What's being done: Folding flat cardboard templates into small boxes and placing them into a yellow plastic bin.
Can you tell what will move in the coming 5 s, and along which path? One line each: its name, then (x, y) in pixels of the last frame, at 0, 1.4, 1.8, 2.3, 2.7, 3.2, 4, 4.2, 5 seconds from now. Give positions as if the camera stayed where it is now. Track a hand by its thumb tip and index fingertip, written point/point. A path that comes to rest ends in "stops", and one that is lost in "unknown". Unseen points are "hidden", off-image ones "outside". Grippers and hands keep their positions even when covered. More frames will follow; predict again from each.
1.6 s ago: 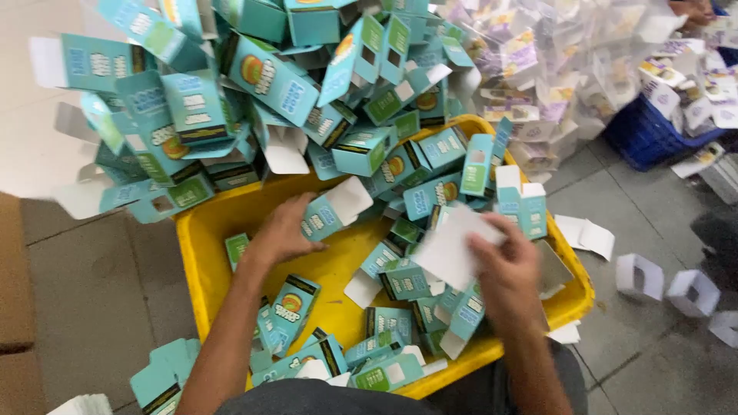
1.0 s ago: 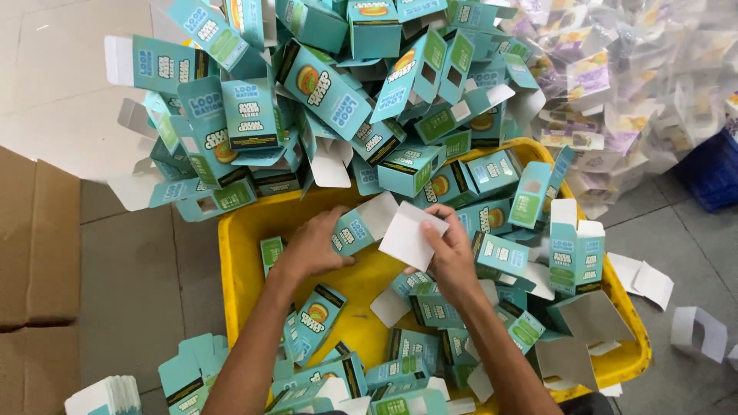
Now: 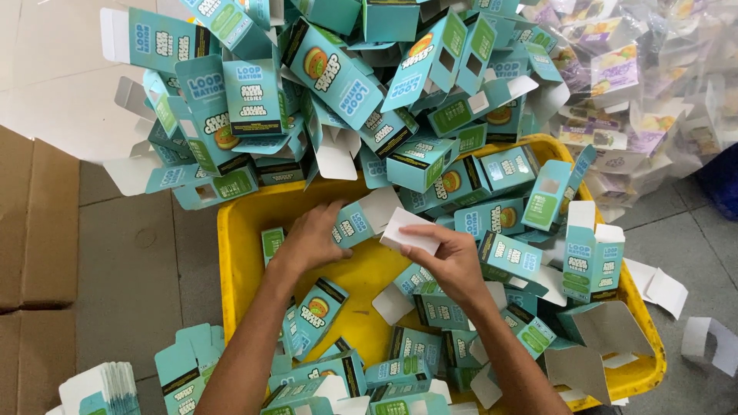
teal cracker box: (359, 221) (407, 240) (408, 231) (410, 233) stops
white cardboard insert: (409, 234) (427, 239) (424, 233) hidden hidden hidden hidden hidden hidden
left hand: (355, 257)/(343, 206) (409, 265)/(401, 222) (404, 249)/(395, 213) (413, 251)/(404, 217) (408, 248)/(406, 226) (406, 247)/(400, 224) stops
right hand: (403, 253)/(402, 232) (411, 252)/(420, 218) (431, 232)/(425, 215) (422, 235)/(421, 227) (425, 239)/(417, 237) (425, 241)/(420, 228) (420, 238)/(422, 247) (420, 239)/(425, 259) (420, 250)/(410, 272)

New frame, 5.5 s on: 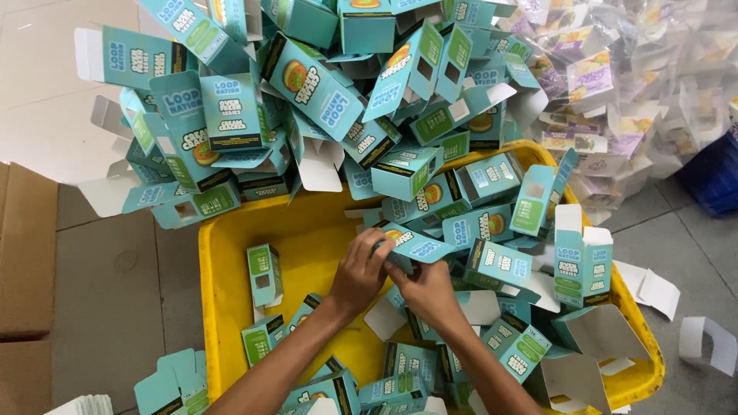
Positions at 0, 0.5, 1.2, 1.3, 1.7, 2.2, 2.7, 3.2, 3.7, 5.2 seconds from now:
teal cracker box: (413, 247) (412, 236) (394, 242) (391, 242) (384, 244) (392, 246) (387, 251) (382, 255) (387, 254) (340, 18)
left hand: (393, 255)/(397, 240) (400, 253)/(392, 227) (391, 255)/(385, 214) (388, 256)/(383, 220) (388, 253)/(378, 222) (391, 258)/(391, 227) (391, 263)/(394, 232) (387, 265)/(397, 239) (381, 262)/(397, 236) (364, 276)/(368, 260)
right hand: (386, 263)/(390, 261) (398, 257)/(415, 257) (395, 271)/(389, 242) (392, 278)/(385, 239) (393, 284)/(382, 246) (408, 268)/(402, 262) (401, 271)/(403, 274) (400, 289)/(407, 297) (397, 280)/(408, 304) (337, 3)/outside

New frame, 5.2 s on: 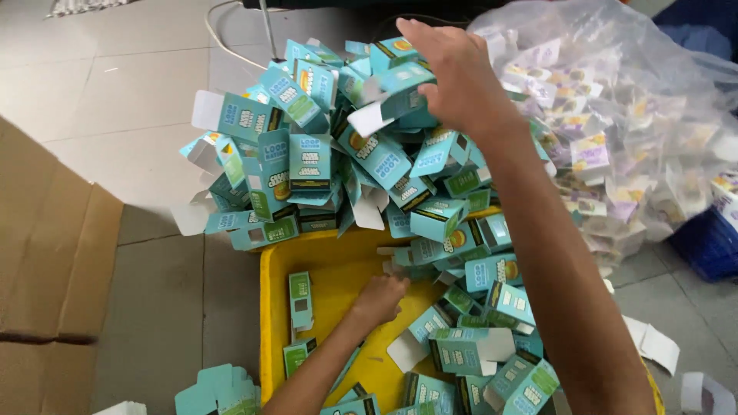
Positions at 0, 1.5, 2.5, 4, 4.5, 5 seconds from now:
teal cracker box: (398, 95) (405, 148) stops
teal cracker box: (422, 331) (443, 322) (407, 308) (395, 300) (404, 289) (402, 286)
left hand: (393, 306)/(397, 290) (432, 345)/(426, 311) (402, 292)/(387, 274) (402, 291)/(377, 267) (398, 277)/(384, 264) (396, 275)/(385, 261)
right hand: (426, 93)/(402, 23) (587, 384)/(608, 365) (604, 401)/(623, 414) (622, 400)/(624, 411) (607, 404)/(628, 410) outside

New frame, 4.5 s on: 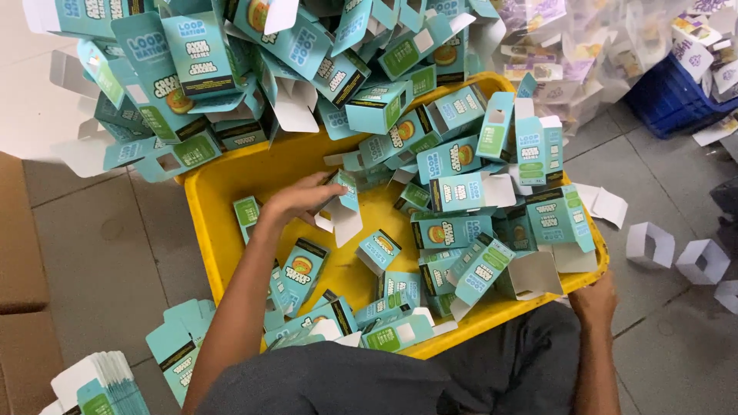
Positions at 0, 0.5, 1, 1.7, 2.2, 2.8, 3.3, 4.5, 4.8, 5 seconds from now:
teal cracker box: (344, 203) (341, 202) (337, 200) (350, 196) (364, 194) (367, 203) (375, 188) (369, 180) (372, 187) (378, 197)
white cardboard insert: hidden hidden hidden hidden hidden (671, 300) (482, 215) (410, 198) (403, 201) (411, 205)
left hand: (342, 191)/(330, 181) (339, 190)/(329, 178) (338, 190)/(325, 176) (347, 168)/(333, 176) (350, 174)/(355, 177) (356, 185)/(355, 193) (355, 182)/(373, 188) (365, 187)/(378, 185) (372, 196)/(378, 188) (379, 214)/(381, 176)
right hand: (566, 273)/(586, 273) (575, 281)/(583, 285) (579, 280)/(589, 281) (581, 283)/(587, 297) (568, 276)/(584, 266) (668, 307)/(686, 306) (481, 265)/(506, 184) (401, 226)/(425, 181) (391, 219)/(403, 182) (416, 211)/(412, 191)

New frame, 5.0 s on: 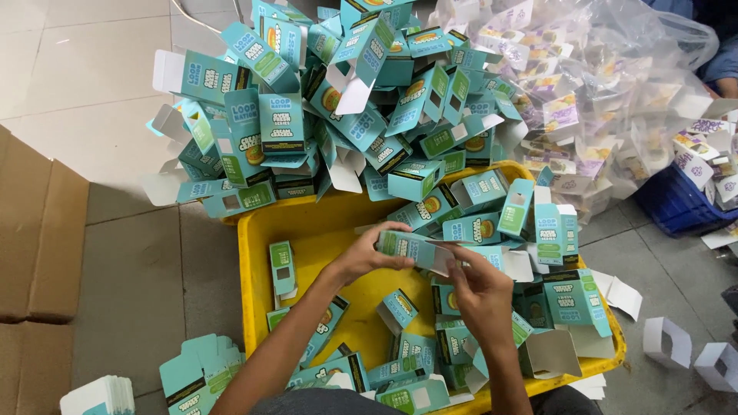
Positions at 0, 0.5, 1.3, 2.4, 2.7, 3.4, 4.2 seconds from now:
teal cracker box: (411, 250) (403, 267) (397, 267) (372, 257) (375, 252) (367, 248) (376, 252)
white cardboard insert: (442, 261) hidden hidden (391, 256) (393, 250) hidden hidden
left hand: (409, 265)/(412, 232) (406, 300)/(424, 243) (411, 297)/(417, 245) (389, 277)/(398, 236) (391, 269)/(400, 230) (397, 273)/(404, 231) (380, 258)/(390, 224)
right hand: (447, 266)/(444, 248) (424, 286)/(419, 265) (413, 280)/(408, 279) (395, 288)/(393, 258) (397, 274)/(394, 265) (397, 257)/(397, 256) (394, 272)/(391, 269)

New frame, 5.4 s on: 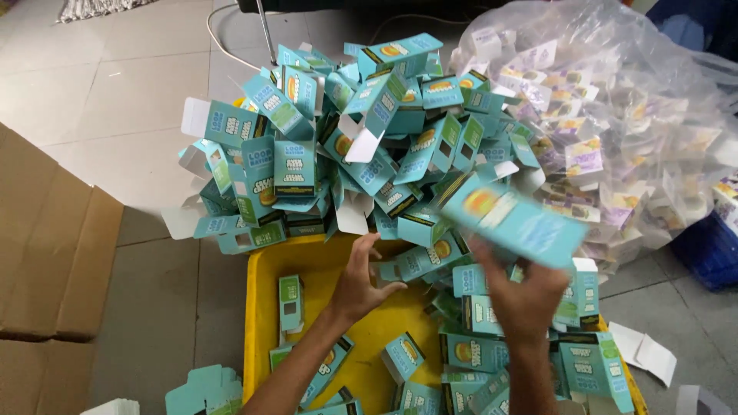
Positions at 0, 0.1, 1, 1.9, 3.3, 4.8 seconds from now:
teal cracker box: (507, 219) (538, 159) (432, 67) stops
teal cracker box: (402, 356) (402, 356) (402, 356) (410, 311) (387, 307) (387, 303)
white cardboard insert: hidden hidden hidden outside (439, 278) (431, 274)
left hand: (401, 287)/(380, 236) (399, 283)/(381, 237) (405, 305)/(398, 292) (390, 326)/(395, 294) (369, 246)/(423, 275) (378, 257)/(404, 271)
right hand: (478, 242)/(501, 227) (497, 171)/(526, 160) outside outside (453, 270)/(455, 258) (421, 280)/(426, 262)

